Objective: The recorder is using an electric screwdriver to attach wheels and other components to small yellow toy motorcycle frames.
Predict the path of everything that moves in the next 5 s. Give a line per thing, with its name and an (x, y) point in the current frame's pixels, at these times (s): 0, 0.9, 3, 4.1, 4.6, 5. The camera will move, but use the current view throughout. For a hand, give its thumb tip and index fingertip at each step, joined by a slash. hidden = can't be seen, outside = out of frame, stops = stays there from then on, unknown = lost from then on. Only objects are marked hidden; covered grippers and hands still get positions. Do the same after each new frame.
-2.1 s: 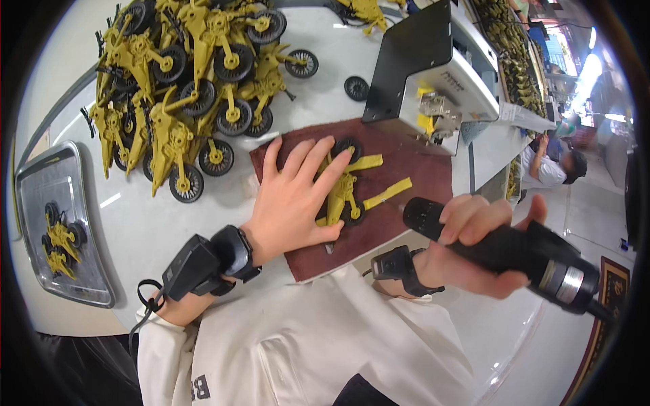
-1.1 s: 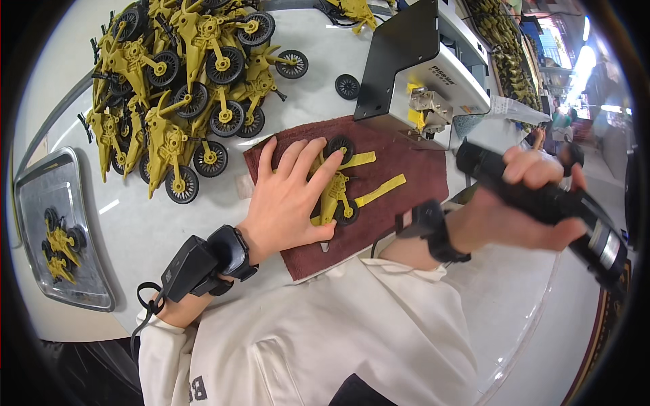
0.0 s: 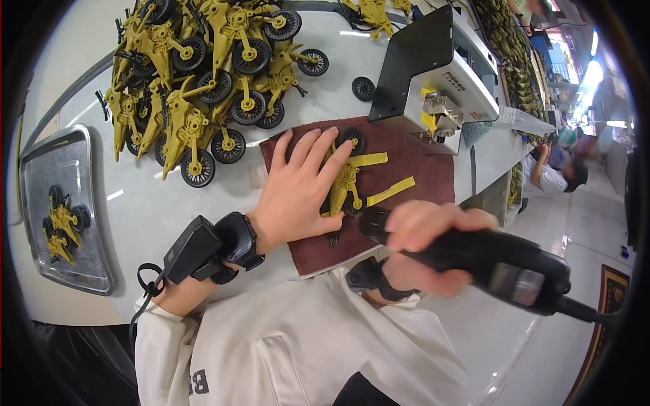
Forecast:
black electric screwdriver: (467, 256) (503, 236) (472, 206) (466, 187) (462, 179) (464, 186)
yellow toy motorcycle: (344, 181) (344, 168) (327, 166) stops
left hand: (338, 211)/(349, 144) (334, 191)/(360, 181) (323, 217)/(338, 198) (322, 221)/(337, 199) unknown
right hand: (465, 300)/(470, 218) (531, 257)/(525, 201) (506, 236)/(483, 163) (506, 205)/(468, 141) (495, 193)/(462, 134) (508, 203)/(472, 141)

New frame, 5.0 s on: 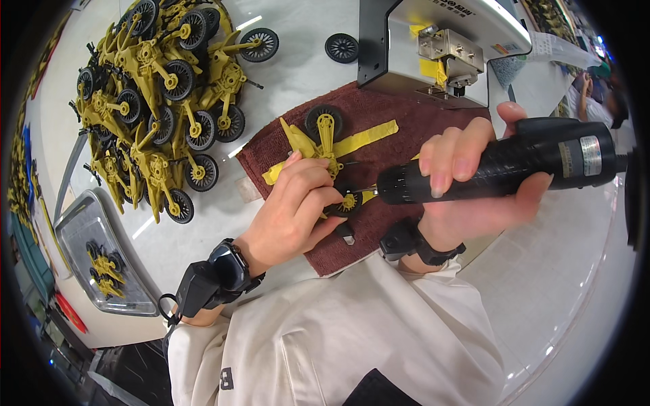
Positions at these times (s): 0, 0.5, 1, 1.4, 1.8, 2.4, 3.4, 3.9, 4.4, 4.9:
black electric screwdriver: (498, 166) (493, 162) (497, 188) (545, 173) (508, 226) (513, 217) (526, 215) (535, 207) (538, 184) (521, 165)
yellow toy motorcycle: (321, 157) (322, 156) (323, 155) (319, 159) (224, 263) (245, 264) (100, 273) stops
yellow toy motorcycle: (158, 173) (158, 173) (158, 173) (158, 173) (158, 173) (158, 173) (115, 256) (323, 171) (353, 173) (350, 175)
right hand: (562, 193)/(501, 93) (549, 182)/(488, 88) (550, 226)/(510, 113) (600, 199)/(583, 120) (538, 254)/(514, 131) (562, 252)/(549, 160) (576, 244)/(567, 166) (589, 263)/(593, 154) (590, 246)/(583, 113) (572, 239)/(550, 80)

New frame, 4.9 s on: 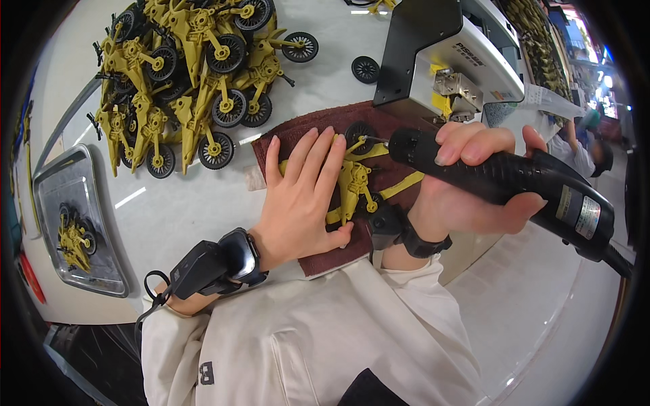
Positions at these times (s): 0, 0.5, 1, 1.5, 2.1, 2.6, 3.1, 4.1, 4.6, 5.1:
black electric screwdriver: (505, 181) (502, 168) (487, 115) (508, 156) (553, 173) (481, 196) (520, 230) (522, 203) (507, 239) (493, 218)
right hand: (545, 235)/(534, 121) (543, 211)/(520, 102) (504, 110)/(474, 42) (548, 207)/(513, 79) (593, 200)/(570, 104) (480, 268)/(483, 99) (545, 282)/(550, 160) (531, 201)/(534, 154) (553, 306)/(573, 196) (557, 270)/(552, 158)

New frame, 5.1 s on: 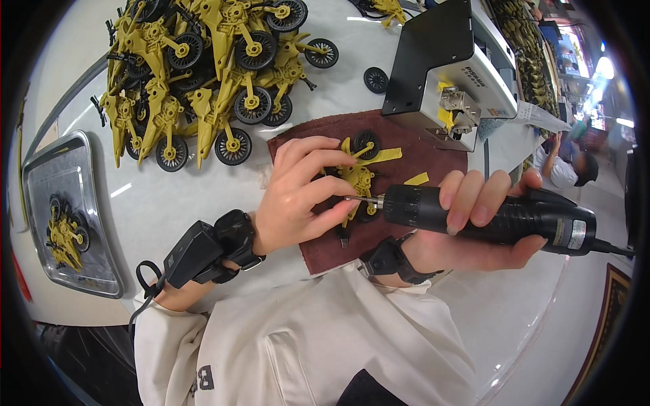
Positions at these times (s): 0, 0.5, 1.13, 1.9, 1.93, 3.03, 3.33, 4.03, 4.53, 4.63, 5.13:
black electric screwdriver: (491, 216) (495, 220) (503, 226) (494, 203) (494, 203) (554, 163) (481, 285) (477, 258) (569, 187) (558, 149) (471, 295)
left hand: (347, 203)/(347, 191) (346, 202)/(349, 192) (356, 222)/(363, 152) unknown
right hand: (545, 257)/(539, 167) (542, 258)/(540, 176) (536, 276)/(540, 175) (511, 233)/(503, 138) (510, 231)/(502, 138) (582, 171)/(560, 129) (459, 346)/(516, 245) (452, 284)/(486, 215) (600, 188)/(591, 148) (579, 141)/(568, 116) (442, 337)/(495, 252)

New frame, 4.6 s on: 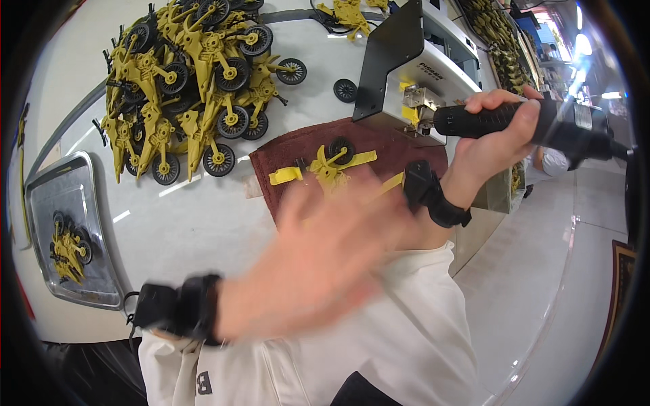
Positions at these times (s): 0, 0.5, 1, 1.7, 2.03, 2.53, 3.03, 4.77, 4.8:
black electric screwdriver: (523, 122) (446, 274) (436, 267) (426, 262) (433, 258) (464, 220) (500, 251) (566, 153) (565, 152)
yellow toy motorcycle: (330, 177) (330, 177) (330, 177) (330, 177) (330, 177) (351, 174) (344, 178) (43, 212) (43, 212)
yellow toy motorcycle: (144, 69) (144, 69) (144, 69) (144, 69) (144, 69) (144, 69) (144, 69) (333, 177) (333, 177)
left hand: (367, 291)/(396, 228) outside outside outside outside (334, 275)/(365, 235) (321, 233)/(343, 189) (334, 227)/(336, 151) (335, 225)/(337, 150)
right hand: (541, 107)/(530, 88) (424, 322)/(462, 226) (421, 310)/(446, 207) (413, 301)/(417, 209) (427, 297)/(434, 208) (471, 248)/(456, 171) (523, 280)/(534, 218) (575, 149)/(569, 109) (570, 142)/(567, 106)

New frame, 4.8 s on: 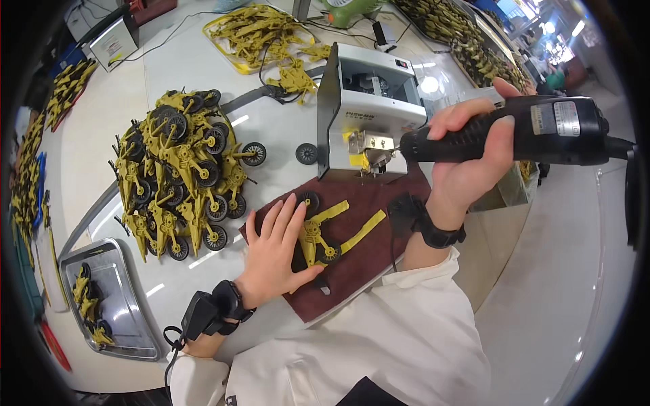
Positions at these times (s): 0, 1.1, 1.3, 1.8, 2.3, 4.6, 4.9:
black electric screwdriver: (506, 135) (369, 217) (362, 221) (440, 122) (345, 234) (362, 181) (348, 172)
right hand: (501, 123)/(496, 80) (354, 235)/(349, 173) (343, 245)/(344, 184) (428, 98)/(433, 79) (335, 272)/(343, 168) (379, 186)/(363, 131) (335, 175)/(345, 133)

